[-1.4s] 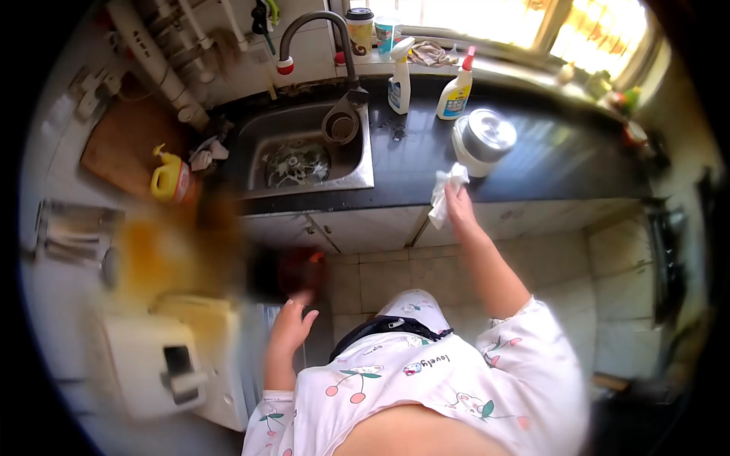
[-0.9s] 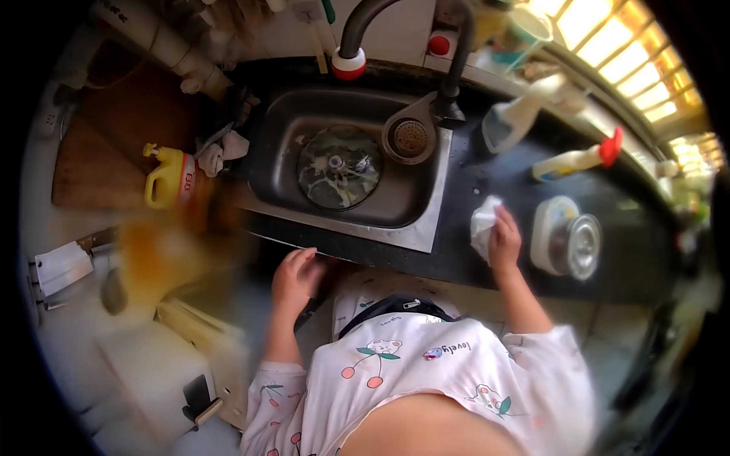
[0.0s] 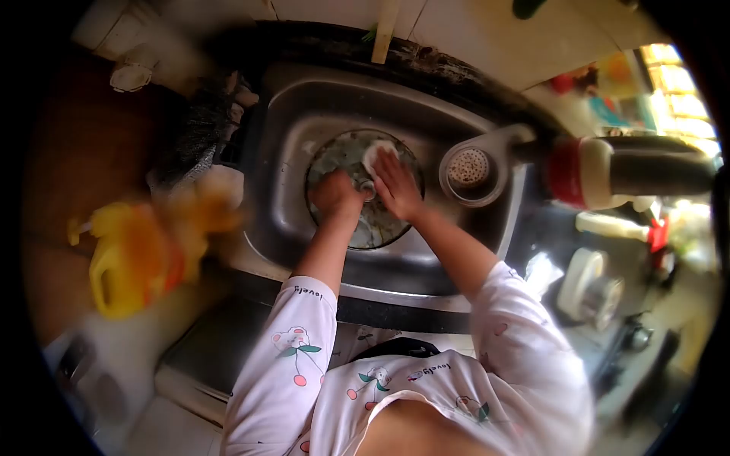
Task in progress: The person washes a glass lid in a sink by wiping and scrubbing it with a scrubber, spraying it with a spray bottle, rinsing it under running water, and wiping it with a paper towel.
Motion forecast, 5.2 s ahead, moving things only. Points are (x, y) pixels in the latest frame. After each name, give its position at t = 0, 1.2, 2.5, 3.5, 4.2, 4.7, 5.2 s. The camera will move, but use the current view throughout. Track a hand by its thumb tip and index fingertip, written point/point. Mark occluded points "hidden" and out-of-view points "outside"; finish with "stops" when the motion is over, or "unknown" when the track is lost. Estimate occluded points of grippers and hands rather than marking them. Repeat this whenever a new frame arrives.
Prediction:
crumpled white paper towel: (378, 154) (317, 155) hidden (386, 230) (306, 164) (395, 211) (363, 202)
left hand: (368, 194)/(344, 181) (366, 196)/(343, 192) (370, 196)/(352, 171) (369, 195)/(351, 167) (367, 165)/(365, 160) (366, 189)/(361, 168) (348, 215)/(330, 163)
right hand: (376, 183)/(376, 159) (329, 174)/(318, 158) (346, 247)/(329, 231) (403, 241)/(396, 237) (315, 175)/(321, 152) (418, 225)/(408, 206) (365, 199)/(362, 186)

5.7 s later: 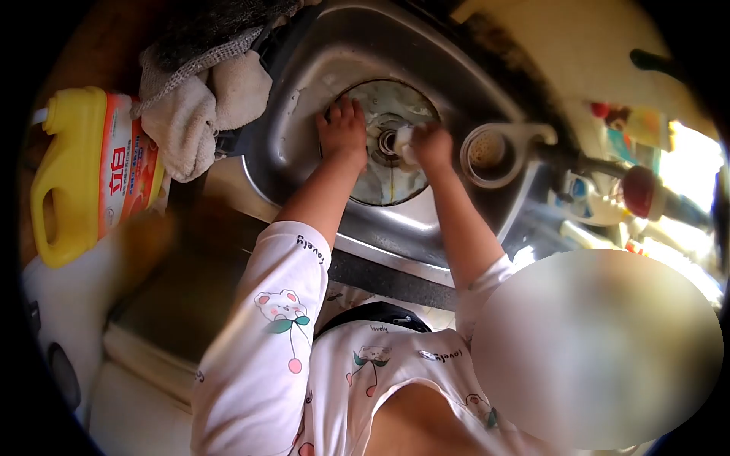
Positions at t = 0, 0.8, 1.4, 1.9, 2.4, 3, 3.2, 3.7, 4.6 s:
crumpled white paper towel: (406, 145) (414, 133) (401, 163) (373, 162) (377, 141) (419, 190) (420, 188) (429, 192) (448, 201)
steel wool scrubber: (205, 21) (205, 21) (205, 21) (205, 21) (205, 21) (205, 21) (205, 21) (205, 21) (372, 123)
left hand: (357, 162)/(354, 101) (356, 162)/(352, 100) (357, 163)/(355, 99) (355, 161)/(354, 98) (358, 161)/(358, 99) (377, 173)/(379, 148) (372, 172)/(366, 136) (399, 201)/(395, 167) (394, 199)/(399, 172)
right hand: (418, 128)/(423, 128) (402, 154)/(407, 134) (412, 171)/(401, 153) (380, 176)/(373, 156) (375, 172)/(368, 154) (428, 204)/(418, 187) (427, 199)/(418, 185) (389, 142)/(379, 114) (398, 131)/(383, 113)

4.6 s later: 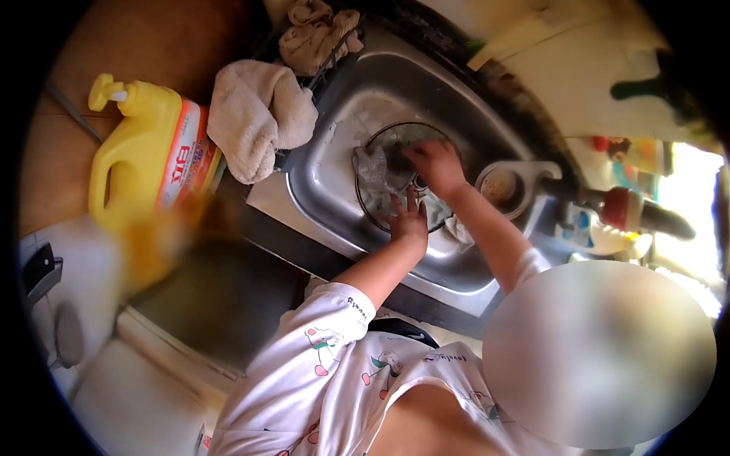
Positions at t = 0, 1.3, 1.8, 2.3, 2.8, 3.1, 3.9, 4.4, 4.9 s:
steel wool scrubber: (398, 157) (396, 163) (370, 157) (420, 152) (423, 154) (418, 156) (426, 160) (413, 174) (416, 172)
left hand: (414, 226)/(419, 203) (418, 225)/(423, 198) (418, 229)/(426, 193) (426, 246)/(425, 194) (432, 248)/(429, 197) (431, 250)/(426, 197) (402, 184)/(415, 160) (385, 188)/(411, 146) (385, 190)/(411, 147)
right hand: (420, 165)/(408, 149) (403, 182)/(396, 174) (371, 166)/(368, 161) (417, 166)/(413, 160) (416, 182)/(410, 176) (427, 171)/(422, 165) (435, 165)/(436, 146) (424, 175)/(425, 169) (426, 177)/(422, 163)

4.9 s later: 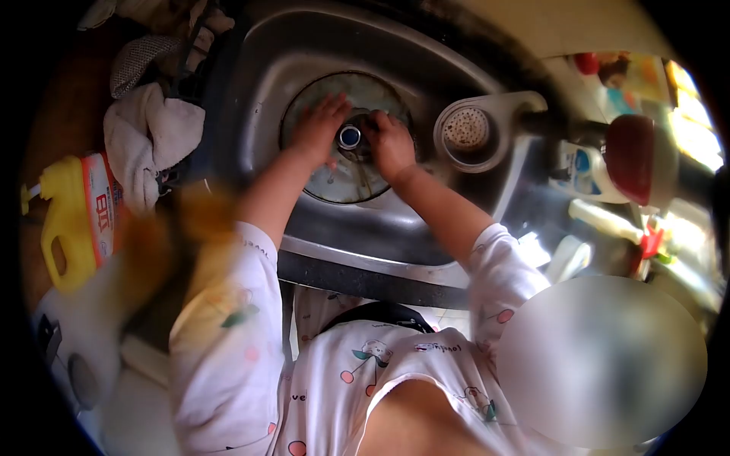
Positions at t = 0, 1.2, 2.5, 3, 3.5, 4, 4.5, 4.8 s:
round glass pot lid: (348, 137) (344, 136) (349, 137) (349, 135) (347, 136) (352, 138) (325, 126) (323, 127)
steel wool scrubber: (367, 132) (373, 148) (368, 193) (390, 130) (334, 81) (411, 117) (351, 146) (377, 170)
left hand: (328, 162)/(347, 107) (324, 164)/(344, 101) (325, 160)/(326, 90) (325, 164)/(327, 97) (331, 181)/(342, 109) (331, 176)/(345, 101) (335, 163)/(327, 92) (339, 161)/(328, 89)
right hand: (370, 138)/(362, 123) (376, 152)/(369, 144) (373, 190)/(368, 186) (398, 132)/(396, 128) (333, 80)/(329, 74) (407, 126)/(406, 119) (356, 156)/(357, 144) (387, 140)/(385, 132)

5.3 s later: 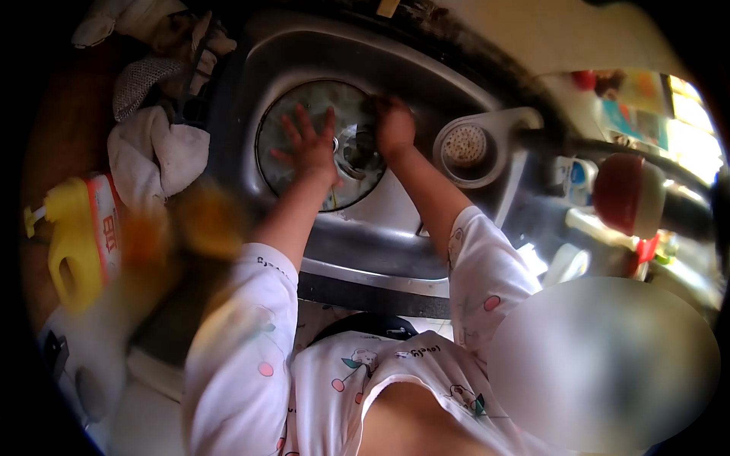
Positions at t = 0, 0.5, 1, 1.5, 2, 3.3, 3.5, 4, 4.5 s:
steel wool scrubber: (373, 112) (390, 143) (334, 89) (308, 84) (354, 91) (350, 218) (370, 211) (383, 216) (397, 222)
right hand: (381, 113)/(383, 108) (388, 133)/(389, 126) (346, 97)/(339, 87) (294, 102)/(292, 97) (359, 104)/(356, 97) (354, 223)/(348, 217) (327, 224)/(319, 217) (264, 149)/(272, 144) (400, 228)/(396, 219)

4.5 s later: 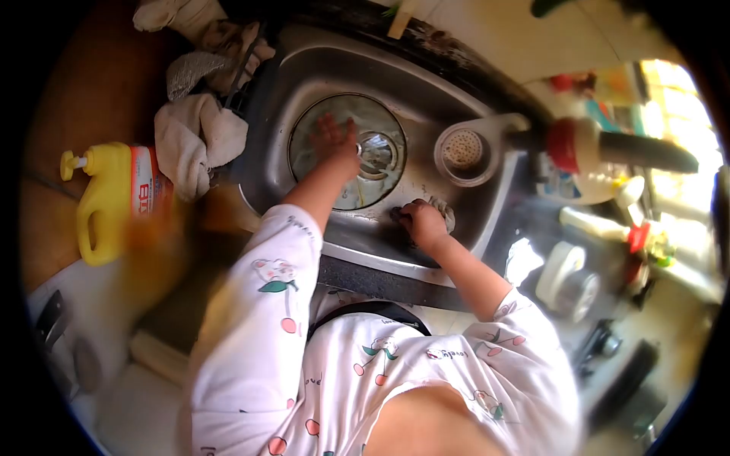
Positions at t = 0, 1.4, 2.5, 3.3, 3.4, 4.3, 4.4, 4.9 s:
round glass pot lid: (348, 150) (340, 161) (336, 153) (338, 154) (338, 156) (341, 161) (340, 160) (330, 144)
steel wool scrubber: (403, 217) (434, 226) (327, 193) (343, 184) (341, 189) (360, 220) (377, 215) (363, 195)
left hand: (356, 159)/(347, 123) (273, 176)/(290, 157) (292, 163)/(294, 149) (294, 163)/(295, 150) (294, 164)/(295, 150) (288, 166)/(298, 157) (290, 165)/(297, 158) (309, 175)/(314, 171)
right hand: (405, 221)/(402, 214) (374, 227)/(378, 223) (330, 200)/(328, 195) (341, 170)/(341, 167) (338, 180)/(339, 178) (361, 230)/(359, 225) (377, 225)/(374, 217) (351, 215)/(346, 204)

